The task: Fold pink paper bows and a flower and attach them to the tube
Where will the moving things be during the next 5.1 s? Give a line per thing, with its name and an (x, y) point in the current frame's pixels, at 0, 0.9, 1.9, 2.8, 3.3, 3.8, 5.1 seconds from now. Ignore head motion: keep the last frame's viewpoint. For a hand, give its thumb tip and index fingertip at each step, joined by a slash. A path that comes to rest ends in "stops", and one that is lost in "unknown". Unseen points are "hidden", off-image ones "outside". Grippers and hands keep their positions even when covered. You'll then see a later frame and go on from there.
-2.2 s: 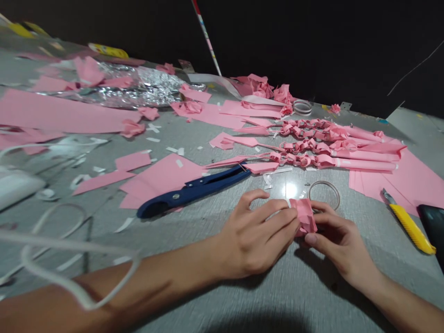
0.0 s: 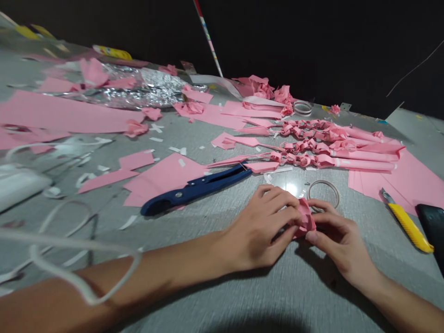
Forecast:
right hand: (305, 234)/(300, 227) (306, 232)/(302, 226) (321, 216)/(312, 216) (317, 220)/(308, 220) (317, 222)/(308, 217) (320, 222)/(312, 215) (304, 235)/(301, 227)

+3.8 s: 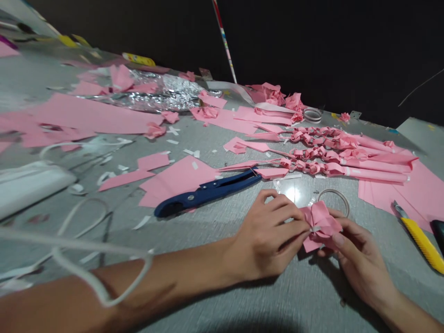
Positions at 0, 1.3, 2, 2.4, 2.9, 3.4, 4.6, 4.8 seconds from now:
right hand: (331, 234)/(323, 226) (314, 247)/(311, 239) (315, 247)/(311, 239) (313, 247)/(310, 238) (314, 247)/(309, 238) (314, 247)/(310, 239) (313, 247)/(310, 235) (313, 248)/(310, 232)

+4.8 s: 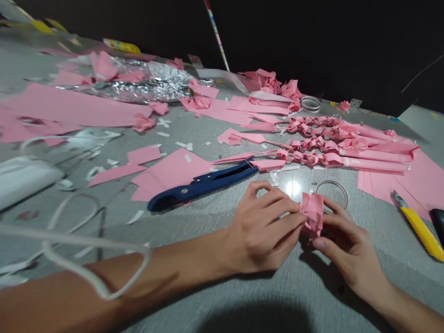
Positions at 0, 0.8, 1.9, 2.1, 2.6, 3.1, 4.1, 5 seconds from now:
right hand: (311, 239)/(307, 223) (309, 246)/(304, 225) (311, 231)/(308, 225) (310, 233)/(308, 226) (307, 238)/(304, 231) (309, 236)/(304, 231) (312, 231)/(308, 226) (313, 241)/(309, 233)

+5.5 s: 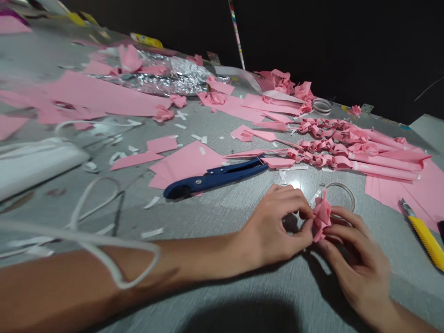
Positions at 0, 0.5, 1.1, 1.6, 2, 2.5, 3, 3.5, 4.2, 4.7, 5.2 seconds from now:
pink paper flower: (321, 217) (324, 217) (325, 219) (326, 219) (325, 220) (326, 218) (326, 221) (329, 222) (328, 226) stops
left hand: (311, 220)/(310, 227) (312, 215)/(312, 224) (313, 218)/(318, 228) (315, 218)/(318, 228) (315, 219)/(318, 228) (316, 219)/(318, 227) (310, 227)/(313, 230) (319, 222)/(320, 225) (322, 224)/(321, 229) (319, 223)/(322, 231) (318, 223)/(322, 231)
right hand: (321, 238)/(318, 232) (324, 240)/(322, 235) (325, 240)/(321, 238) (326, 241)/(320, 237) (328, 239)/(322, 236) (330, 240)/(323, 240) (332, 238)/(328, 240) (346, 225)/(348, 224) (334, 226)/(340, 220) (330, 226)/(338, 222) (330, 225)/(338, 220)

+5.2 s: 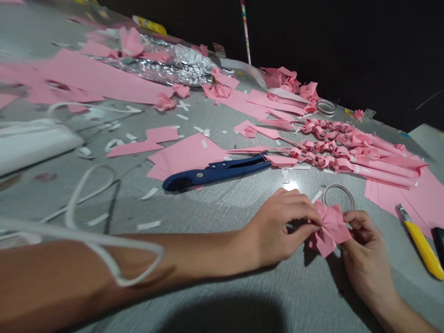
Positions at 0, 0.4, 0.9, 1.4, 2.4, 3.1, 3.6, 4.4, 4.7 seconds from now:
left hand: (319, 224)/(323, 232) (320, 224)/(323, 231) (322, 225)/(323, 230) (319, 225)/(320, 232) (317, 225)/(317, 234) (318, 221)/(323, 226) (317, 224)/(327, 227) (316, 223)/(329, 228) (322, 221)/(322, 223)
right hand: (331, 226)/(338, 222) (329, 230)/(338, 224) (327, 232)/(338, 223) (337, 227)/(343, 228) (338, 231)/(341, 233) (337, 230)/(343, 232) (338, 228)/(343, 229) (337, 231)/(341, 234) (346, 242)/(343, 249)

